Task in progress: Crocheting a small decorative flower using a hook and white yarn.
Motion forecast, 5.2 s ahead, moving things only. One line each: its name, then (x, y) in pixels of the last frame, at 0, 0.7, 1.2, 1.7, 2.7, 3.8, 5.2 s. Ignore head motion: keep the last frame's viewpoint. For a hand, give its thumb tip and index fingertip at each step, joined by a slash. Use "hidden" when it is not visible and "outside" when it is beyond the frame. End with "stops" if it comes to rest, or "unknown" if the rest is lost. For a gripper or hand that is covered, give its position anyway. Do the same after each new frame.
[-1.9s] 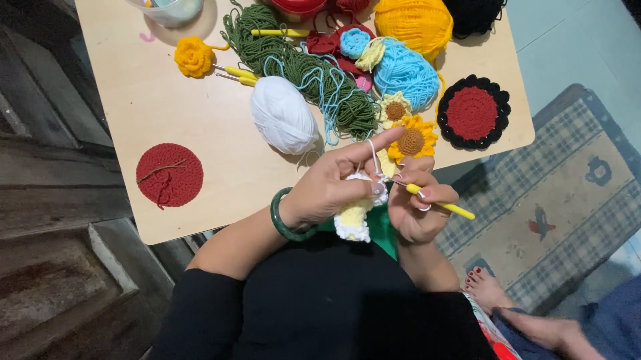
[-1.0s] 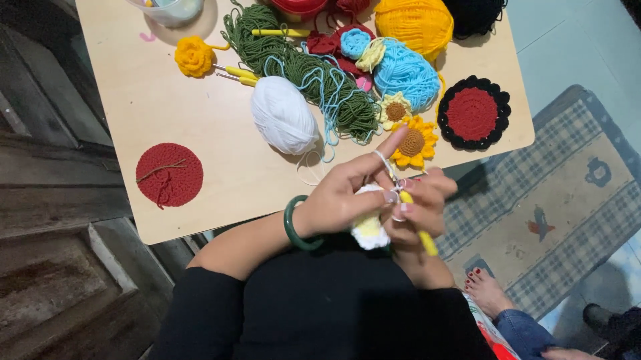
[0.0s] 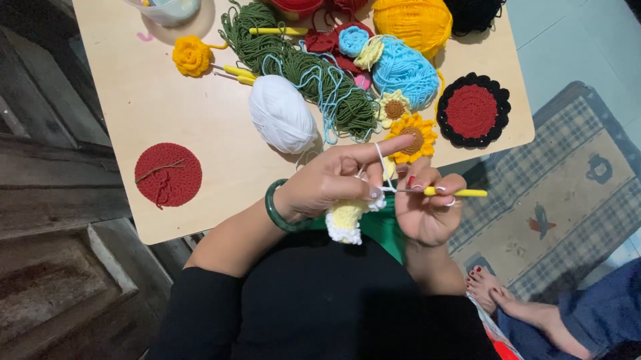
yellow-handled crochet hook: (445, 192) (437, 178) (440, 173) (454, 200) (416, 216) (456, 188) (417, 221)
pale yellow and white crochet piece: (351, 212) (372, 195) (375, 188) (359, 183) (375, 195) (359, 187) (373, 183)
left hand: (379, 194)/(407, 140) (373, 176)/(397, 125) (377, 180)/(384, 113) (363, 174)/(365, 106) (381, 183)/(367, 100) (376, 183)/(384, 94) (394, 186)/(395, 133)
right hand: (446, 200)/(435, 197) (434, 180)/(420, 174) (432, 175)/(420, 170) (427, 203)/(417, 191) (387, 212)/(394, 202) (459, 205)/(436, 192) (399, 227)/(402, 211)

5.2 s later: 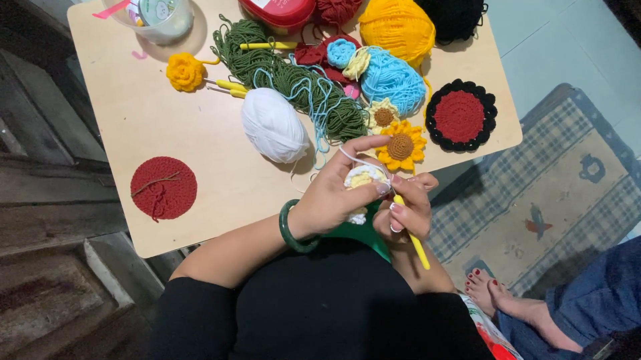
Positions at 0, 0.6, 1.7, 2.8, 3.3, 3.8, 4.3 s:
yellow-handled crochet hook: (409, 225) (422, 209) (431, 195) (442, 212) (439, 200) (427, 213) (434, 178)
pale yellow and white crochet piece: (364, 189) (364, 185) (367, 184) (357, 193) (358, 192) (373, 195) (382, 186)
left hand: (384, 192)/(383, 140) (381, 189)/(371, 115) (388, 191)/(380, 110) (372, 200)/(394, 139) (372, 199)/(400, 140) (393, 202)/(387, 127) (314, 177)/(304, 183)
right hand: (391, 232)/(394, 216) (418, 214)/(407, 202) (434, 198)/(427, 191) (442, 218)/(431, 212) (446, 201)/(431, 199) (420, 218)/(412, 205) (435, 186)/(416, 179)

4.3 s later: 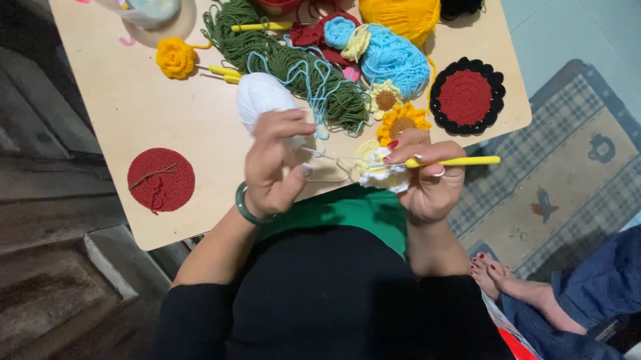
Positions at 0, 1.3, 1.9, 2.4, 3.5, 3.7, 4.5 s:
yellow-handled crochet hook: (439, 162) (433, 184) (394, 208) (420, 189) (441, 196) (444, 190) (427, 212)
pale yellow and white crochet piece: (384, 172) (361, 185) (373, 198) (361, 199) (350, 203) (352, 203) (364, 200)
left hand: (312, 165)/(303, 171) (342, 167)/(372, 158) (379, 176)/(384, 137) (381, 184)/(386, 135) (374, 186)/(387, 138) (375, 188)/(391, 141) (384, 186)/(390, 148)
right hand: (440, 171)/(420, 163) (425, 192)/(410, 182) (373, 214)/(377, 202) (414, 201)/(405, 194) (439, 209)/(429, 203) (446, 201)/(434, 199) (394, 211)/(402, 206)

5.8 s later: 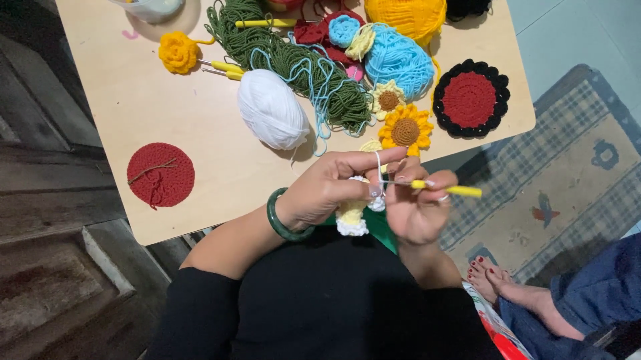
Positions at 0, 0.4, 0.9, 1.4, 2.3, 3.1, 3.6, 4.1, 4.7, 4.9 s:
yellow-handled crochet hook: (436, 187) (415, 212) (433, 198) (440, 190) (436, 185) (442, 209) (422, 227) (418, 221) (453, 215) (457, 191)
pale yellow and white crochet piece: (356, 207) (371, 203) (355, 206) (345, 206) (371, 196) (361, 186) (363, 183) (382, 200) (361, 192) (362, 191)
left hand: (377, 192)/(396, 154) (384, 185)/(392, 132) (377, 191)/(398, 144) (365, 189)/(394, 148) (377, 184)/(393, 138) (364, 176)/(371, 118) (367, 173)/(374, 115) (392, 199)/(378, 118) (373, 190)/(379, 108) (374, 187)/(383, 108)
right hand: (440, 196)/(425, 193) (392, 210)/(399, 204) (428, 204)/(419, 198) (445, 196)/(432, 193) (433, 190)/(418, 184) (422, 214)/(409, 200) (395, 227)/(399, 207) (397, 226)/(405, 212) (446, 232)/(428, 210) (466, 205)/(441, 195)

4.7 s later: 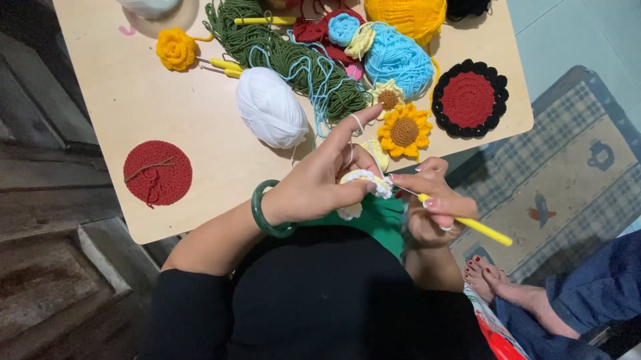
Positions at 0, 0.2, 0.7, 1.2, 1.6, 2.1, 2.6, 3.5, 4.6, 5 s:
yellow-handled crochet hook: (454, 214) (458, 191) (430, 221) (427, 221) (434, 210) (441, 198) (445, 210) (449, 205) (420, 206) (440, 191)
pale yellow and white crochet piece: (362, 191) (363, 190) (366, 191) (372, 193) (370, 195) (363, 197) (355, 202) (354, 204) (374, 180) (381, 168)
left hand: (374, 189)/(381, 107) (375, 186)/(385, 107) (384, 194)/(388, 111) (399, 190)/(394, 115) (389, 191)/(390, 117) (382, 197)/(389, 112) (372, 209)/(398, 134) (365, 212)/(409, 150) (374, 178)/(370, 125) (354, 188)/(341, 156)
right hand: (447, 231)/(429, 209) (467, 204)/(441, 194) (418, 231)/(412, 212) (415, 238)/(413, 216) (430, 224)/(416, 210) (448, 208)/(430, 199) (448, 224)/(430, 215) (451, 216)/(428, 212) (404, 209)/(397, 196) (440, 200)/(424, 194)

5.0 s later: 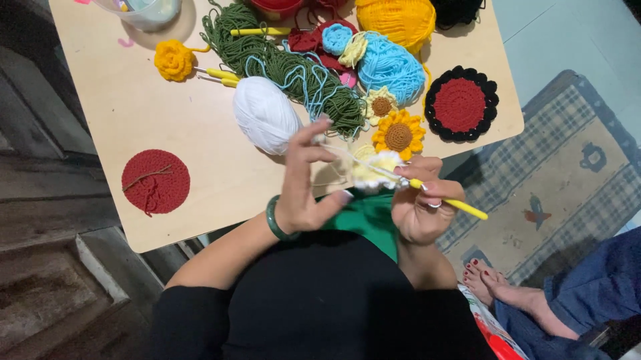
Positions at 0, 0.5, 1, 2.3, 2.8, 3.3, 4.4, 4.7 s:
yellow-handled crochet hook: (435, 193) (427, 200) (417, 195) (421, 208) (426, 207) (407, 220) (438, 209) (434, 199)
pale yellow and white crochet piece: (377, 171) (372, 202) (368, 198) (351, 201) (345, 203) (363, 199) (347, 213) (352, 211)
left hand: (350, 191)/(336, 159) (351, 191)/(350, 158) (351, 183)/(351, 170) (374, 194)/(386, 150) (366, 197)/(385, 159) (381, 193)/(389, 151) (370, 204)/(394, 164) (375, 201)/(397, 163)
right hand: (434, 201)/(419, 196) (425, 211)/(408, 202) (413, 204)/(399, 196) (419, 222)/(407, 209) (429, 216)/(415, 208) (395, 216)/(396, 212) (438, 215)/(427, 211) (438, 207)/(426, 204)

